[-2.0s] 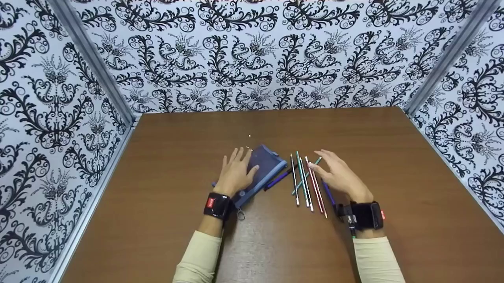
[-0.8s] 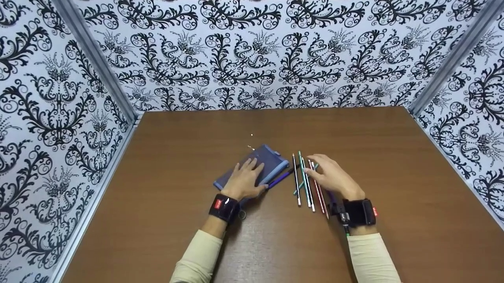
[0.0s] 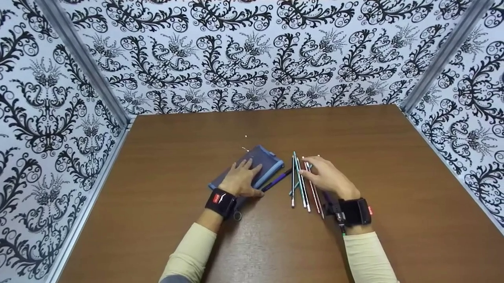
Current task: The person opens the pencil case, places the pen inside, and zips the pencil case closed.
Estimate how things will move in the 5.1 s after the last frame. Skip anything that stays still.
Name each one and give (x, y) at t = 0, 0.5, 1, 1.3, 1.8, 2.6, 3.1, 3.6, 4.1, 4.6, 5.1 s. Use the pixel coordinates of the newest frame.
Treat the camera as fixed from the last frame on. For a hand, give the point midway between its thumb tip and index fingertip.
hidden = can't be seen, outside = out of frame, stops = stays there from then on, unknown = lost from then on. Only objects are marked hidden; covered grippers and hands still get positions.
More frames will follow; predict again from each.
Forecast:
left hand: (264, 181) (260, 180) (258, 177) (259, 174) (258, 165) (256, 159) (252, 159) (250, 161) (251, 160) (251, 164) (252, 164)

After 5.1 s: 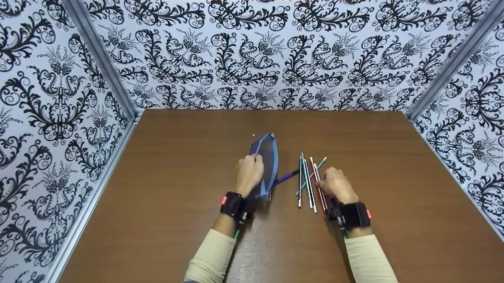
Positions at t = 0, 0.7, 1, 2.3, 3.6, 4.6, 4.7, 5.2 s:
red pencil with white end: (321, 189) (323, 186) (324, 181) (312, 154) (297, 151) (289, 156) stops
right hand: (321, 188) (325, 186) (326, 178) (315, 152) (302, 150) (289, 161) stops

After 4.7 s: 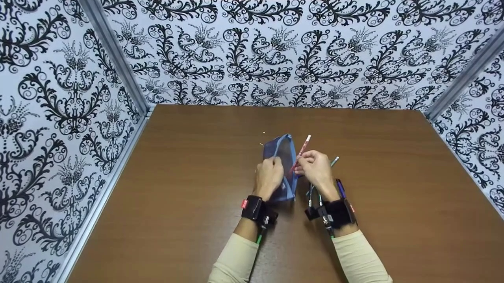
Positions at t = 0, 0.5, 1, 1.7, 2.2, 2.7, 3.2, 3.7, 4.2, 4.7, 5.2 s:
red pencil with white end: (299, 156) (297, 158) (296, 160) (290, 164) hidden hidden hidden hidden hidden hidden hidden
right hand: (300, 161) (298, 162) (297, 163) (292, 167) (301, 170) (299, 177) (301, 172) (300, 172) (304, 172) (305, 175) (308, 174)

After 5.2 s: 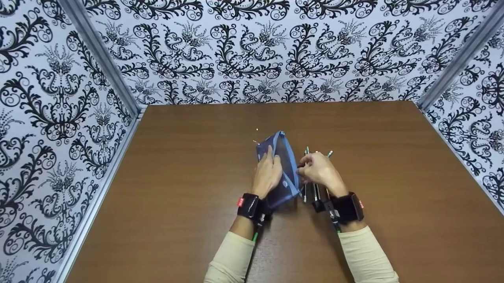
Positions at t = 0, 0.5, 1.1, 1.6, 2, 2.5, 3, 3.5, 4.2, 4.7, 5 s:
right hand: (301, 169) (317, 166) (319, 169) (318, 171) (318, 172) (316, 175) (317, 174) (322, 174) (322, 178) stops

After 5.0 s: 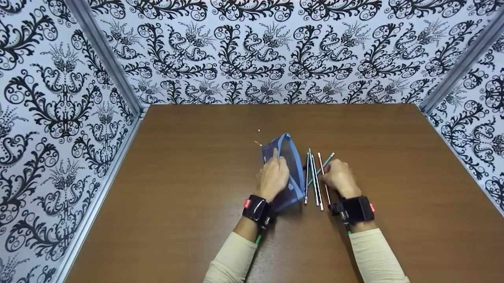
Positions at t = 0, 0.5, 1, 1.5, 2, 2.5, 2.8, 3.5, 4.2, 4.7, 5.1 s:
red pencil with white end: (324, 181) (325, 178) (322, 171) (329, 164) (332, 157) (337, 148) (338, 144) (328, 146) (315, 149) (308, 151) (304, 152)
right hand: (325, 180) (325, 177) (325, 168) (331, 160) (335, 154) (340, 145) (341, 143) (331, 144) (317, 148) (309, 153) (304, 159)

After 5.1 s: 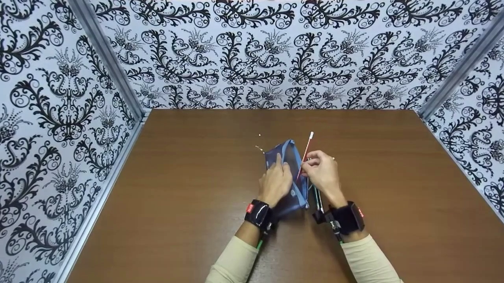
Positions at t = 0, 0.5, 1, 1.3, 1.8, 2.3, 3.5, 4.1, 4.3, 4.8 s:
red pencil with white end: (305, 156) (300, 160) (296, 162) (295, 163) (294, 164) hidden hidden hidden hidden hidden
right hand: (304, 164) (301, 168) (297, 170) (298, 170) (297, 171) (297, 169) (320, 175) (320, 183) stops

